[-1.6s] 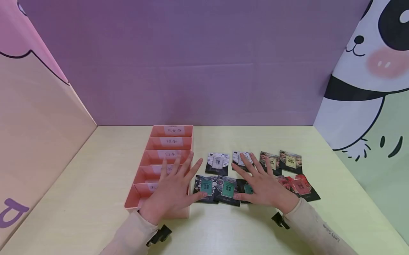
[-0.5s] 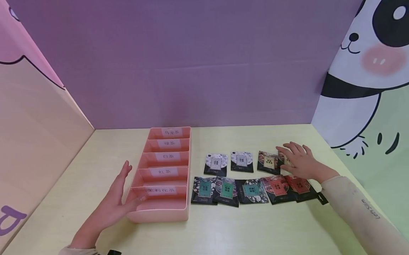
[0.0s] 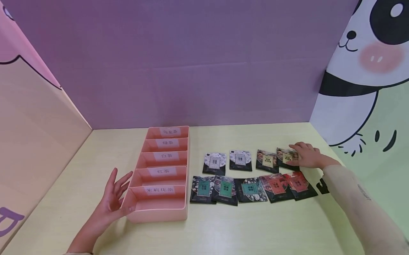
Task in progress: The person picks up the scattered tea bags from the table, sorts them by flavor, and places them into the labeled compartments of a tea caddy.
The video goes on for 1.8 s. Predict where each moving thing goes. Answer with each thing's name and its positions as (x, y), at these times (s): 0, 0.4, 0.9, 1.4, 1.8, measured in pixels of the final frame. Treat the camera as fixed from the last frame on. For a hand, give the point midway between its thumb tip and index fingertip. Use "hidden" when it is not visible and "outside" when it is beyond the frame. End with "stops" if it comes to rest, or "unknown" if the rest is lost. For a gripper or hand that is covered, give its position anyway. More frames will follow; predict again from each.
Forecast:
yellow-label tea bag: (288, 159) (288, 158) (291, 154) (287, 143) (275, 140)
right hand: (280, 153) (281, 155) (285, 150) (285, 139) (275, 134)

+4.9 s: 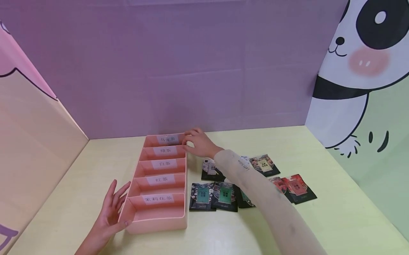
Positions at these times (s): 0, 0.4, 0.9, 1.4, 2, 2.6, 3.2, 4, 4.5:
yellow-label tea bag: (265, 166) (265, 166) (265, 166) (265, 166) (265, 166) (265, 164) (267, 160) (251, 149) (231, 143)
right hand: (178, 146) (179, 144) (200, 147) (224, 150) (252, 156) (254, 159) (260, 152) (247, 142) (230, 136)

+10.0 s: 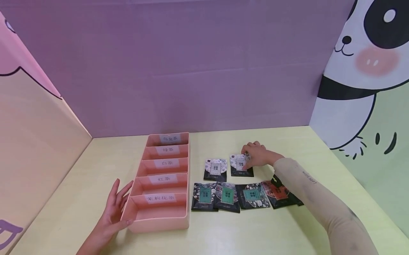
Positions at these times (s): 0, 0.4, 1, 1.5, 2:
white and black tea bag: (242, 165) (241, 162) (238, 157) (223, 153) (202, 150)
right hand: (235, 160) (237, 153) (237, 147) (224, 143) (205, 140)

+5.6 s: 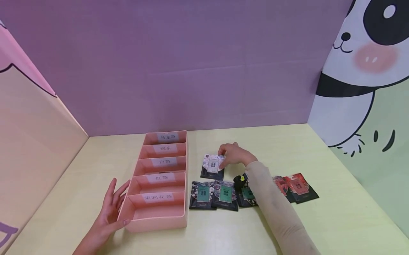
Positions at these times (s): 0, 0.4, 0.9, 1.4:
white and black tea bag: (213, 166) (215, 162) (214, 157) (204, 151)
right hand: (213, 161) (215, 153) (214, 147) (207, 141)

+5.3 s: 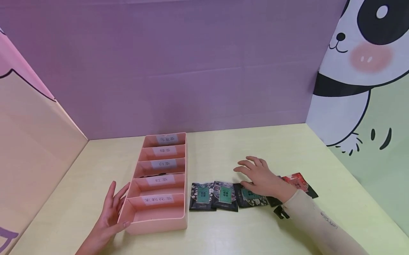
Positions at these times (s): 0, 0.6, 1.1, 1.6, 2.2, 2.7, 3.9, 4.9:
red and black tea bag: (300, 186) (300, 186) (302, 188) (308, 190) (310, 185) (289, 156) (217, 146) (176, 166)
right hand: (232, 174) (261, 173) (283, 180) (293, 179) (295, 172) (285, 153) (223, 139) (183, 156)

